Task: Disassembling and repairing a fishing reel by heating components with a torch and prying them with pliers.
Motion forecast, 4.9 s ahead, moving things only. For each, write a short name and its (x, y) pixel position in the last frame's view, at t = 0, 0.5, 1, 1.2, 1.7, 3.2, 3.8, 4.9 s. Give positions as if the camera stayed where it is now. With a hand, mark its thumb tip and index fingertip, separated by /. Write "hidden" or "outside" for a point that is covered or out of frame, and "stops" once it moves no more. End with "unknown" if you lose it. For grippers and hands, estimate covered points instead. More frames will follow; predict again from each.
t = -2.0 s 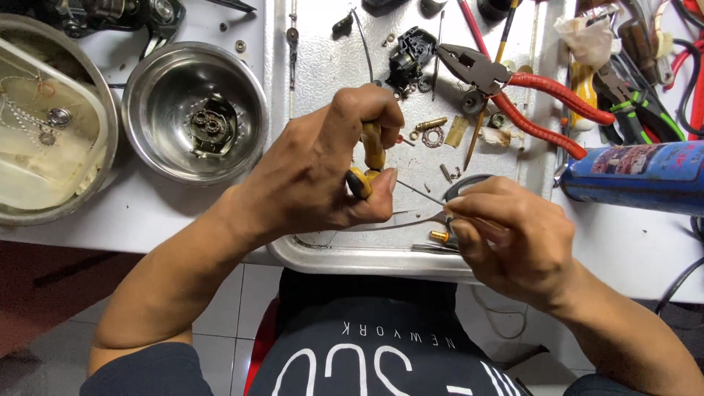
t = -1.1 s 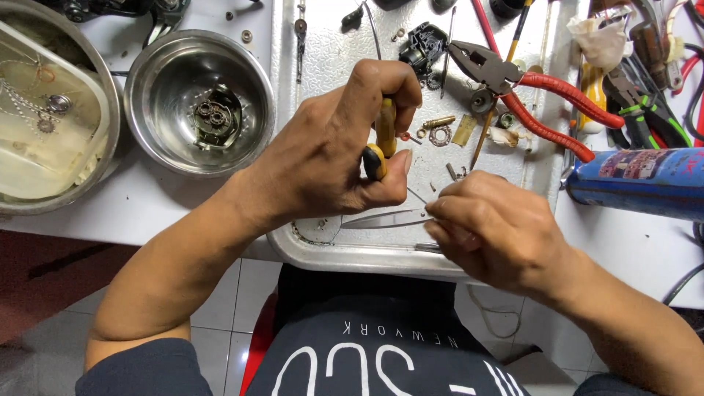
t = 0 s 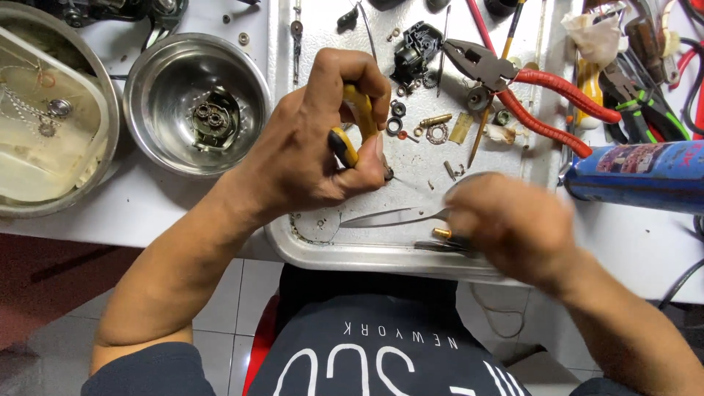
yellow-handled pliers: (357, 130) (352, 123) (350, 128) (349, 124) (352, 120) (345, 110) (344, 105) (340, 98)
pink-handled thin screwdriver: hidden (482, 130) (434, 231) (437, 228) (430, 228) (430, 226) (435, 220) (468, 157)
left hand: (372, 143)/(375, 93) (366, 134)/(365, 84) (364, 142)/(364, 91) (366, 143)/(366, 89) (371, 138)/(373, 85) (369, 122)/(363, 72) (364, 118)/(362, 66) (358, 102)/(355, 53)
right hand: (460, 210)/(454, 200) (492, 116)/(482, 129) (441, 278)/(450, 249) (441, 261)/(448, 237) (431, 255)/(436, 234) (430, 253)/(435, 231) (436, 251)/(441, 226) (481, 153)/(479, 148)

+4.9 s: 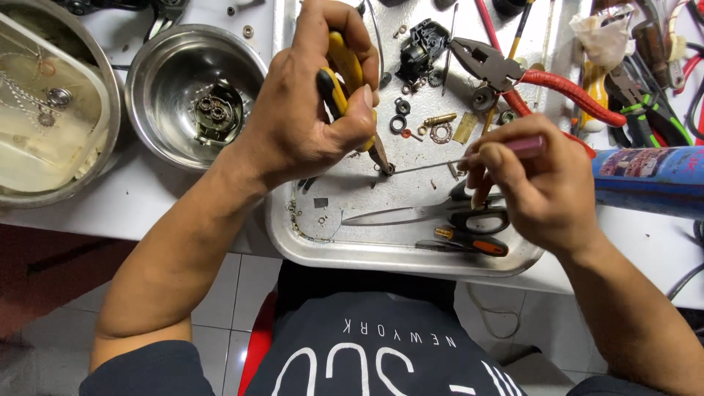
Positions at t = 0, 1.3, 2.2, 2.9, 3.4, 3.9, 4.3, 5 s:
yellow-handled pliers: (347, 93) (347, 118) (367, 127) (373, 135) (369, 125) (363, 114) (366, 124) (368, 140)
pink-handled thin screwdriver: (473, 157) (491, 192) (470, 195) (448, 205) (439, 210) (463, 192) (462, 193) (445, 177)
small dark ball bearing: (388, 169) (410, 174) (411, 171) (419, 170) (409, 172) (411, 172) (419, 173) (403, 173)
left hand: (365, 99)/(364, 48) (351, 126)/(350, 75) (367, 130)/(371, 83) (368, 141)/(368, 96) (372, 134)/(378, 87) (370, 112)/(370, 73) (361, 120)/(362, 79) (376, 141)/(384, 102)
right hand: (487, 154)/(484, 149) (510, 193)/(506, 182) (475, 210)/(473, 194) (454, 216)/(476, 231) (454, 223)/(453, 215) (475, 213)/(468, 192) (473, 205)/(466, 194) (438, 186)/(466, 175)

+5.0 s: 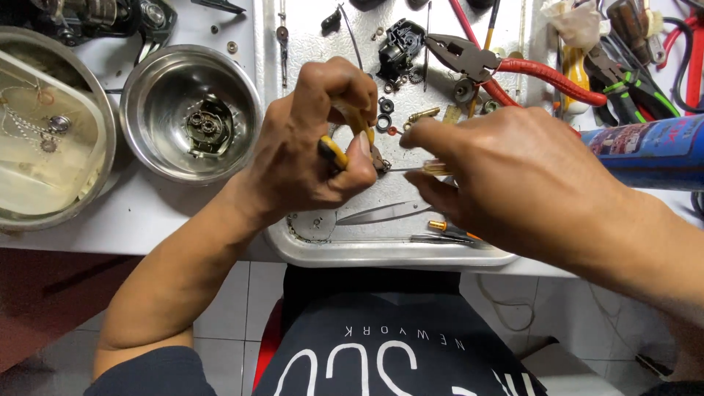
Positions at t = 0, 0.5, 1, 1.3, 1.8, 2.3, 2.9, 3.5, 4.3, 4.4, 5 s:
yellow-handled pliers: (348, 137) (345, 98) (356, 106) (371, 98) (388, 90) (389, 113) (387, 99) (378, 90) (404, 87) (404, 87) (412, 85)
pink-handled thin screwdriver: (429, 168) (396, 191) (363, 214) (492, 174) (456, 189) (455, 182) (476, 144) (431, 182) (433, 197) (437, 200) (418, 197)
left hand: (357, 138)/(358, 100) (361, 105)/(360, 66) (372, 109)/(374, 67) (387, 103)/(387, 59) (400, 97)/(404, 50) (406, 116)/(414, 71) (396, 104)/(410, 62) (387, 96)/(397, 52) (416, 92)/(408, 49) (418, 92)/(410, 46) (426, 85)/(413, 43)
right hand: (423, 177)/(449, 164) (372, 204)/(384, 214) (334, 256)/(342, 240) (490, 178)/(491, 166) (451, 196)/(450, 182) (435, 185)/(434, 171) (484, 151)/(472, 141) (453, 198)/(442, 189) (429, 202)/(439, 189) (430, 203)/(440, 190) (403, 198)/(416, 190)

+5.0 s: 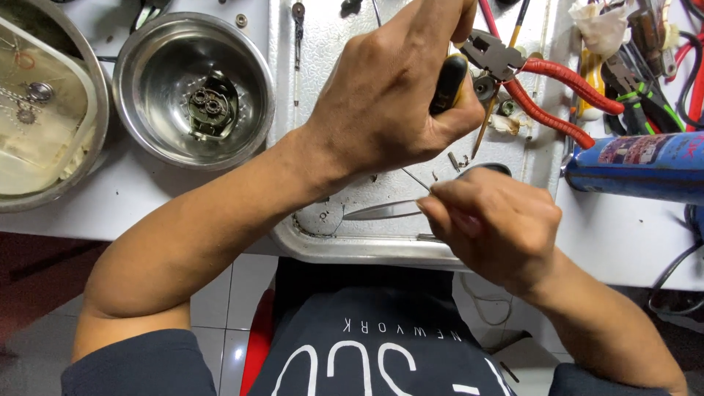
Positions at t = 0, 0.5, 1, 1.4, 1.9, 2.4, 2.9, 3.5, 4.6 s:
yellow-handled pliers: (451, 81) (443, 76) (426, 77) (425, 85) (389, 70) (389, 121) (414, 139) (413, 141) (409, 142)
pink-handled thin screwdriver: (442, 200) (425, 218) (468, 196) (424, 225) (480, 200) (490, 195) (505, 219) (493, 177) (495, 170)
small dark ball bearing: hidden (396, 169) (400, 163) (402, 160) (405, 158) (423, 164) hidden hidden hidden
left hand: (465, 83)/(460, 35) (453, 77)/(451, 40) (443, 80)/(445, 39) (431, 90)/(445, 44) (406, 77)/(418, 37) (399, 125)/(417, 81) (415, 143)/(449, 106) (415, 145)/(444, 106) (413, 142)/(441, 102)
right hand: (427, 200)/(441, 193) (415, 244)/(426, 228) (469, 209)/(466, 190) (415, 261)/(430, 237) (483, 214)/(478, 196) (504, 202)/(496, 192) (516, 235)/(512, 209) (484, 163)/(491, 170) (492, 143)/(494, 167)

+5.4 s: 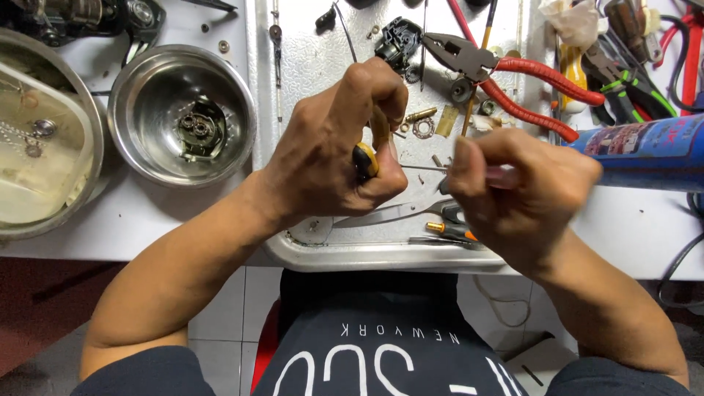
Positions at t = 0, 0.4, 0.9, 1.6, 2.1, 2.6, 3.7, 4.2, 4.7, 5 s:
pink-handled thin screwdriver: (462, 172) (464, 181) (453, 182) (456, 159) (451, 173) (434, 124) (462, 136) (429, 219) (401, 232) (457, 213)
left hand: (376, 150)/(391, 112) (379, 148)/(389, 113) (378, 149)/(388, 111) (381, 149)/(393, 112) (373, 150)/(386, 110) (373, 158)/(390, 122) (376, 160)/(396, 126) (374, 158)/(391, 120) (373, 143)/(386, 101) (368, 147)/(381, 108)
right hand: (464, 146)/(466, 170) (454, 152)/(461, 179) (444, 152)/(455, 179) (436, 132)/(446, 157) (433, 147)/(446, 170) (418, 80)/(442, 116) (461, 93)/(474, 136) (411, 205)/(423, 210) (379, 266)/(401, 255) (464, 227)/(456, 226)

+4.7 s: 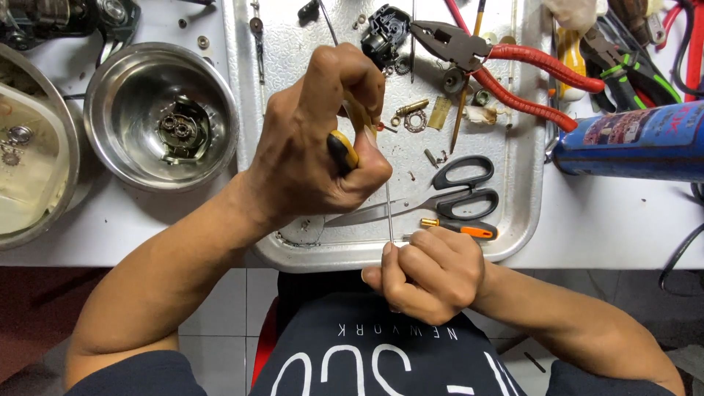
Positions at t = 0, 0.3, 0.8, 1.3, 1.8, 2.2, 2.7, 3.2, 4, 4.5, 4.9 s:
yellow-handled pliers: (351, 135) (349, 140) (350, 139) (342, 134) (367, 161) (368, 136) (319, 106) (320, 103) (382, 142) (376, 138) (384, 115)
pink-handled thin screwdriver: (391, 233) (449, 212) (446, 207) (473, 174) (423, 214) (476, 211) (474, 206) (491, 205) (458, 202) (477, 135) (404, 236)
left hand: (356, 142)/(365, 98) (351, 147)/(360, 106) (349, 148)/(358, 104) (341, 140)/(346, 98) (381, 156)/(387, 126) (379, 135)/(392, 90) (305, 77)/(297, 34) (305, 73)/(293, 32) (395, 142)/(398, 101) (390, 138)/(398, 95) (391, 124)/(395, 75)
right hand: (368, 269)/(391, 257) (455, 227)/(448, 225) (450, 215)/(449, 208) (483, 163)/(481, 181) (419, 233)/(430, 227) (479, 214)/(476, 211) (480, 211)/(474, 203) (502, 214)/(490, 203) (446, 197)/(448, 196) (458, 129)/(470, 146) (392, 257)/(406, 244)

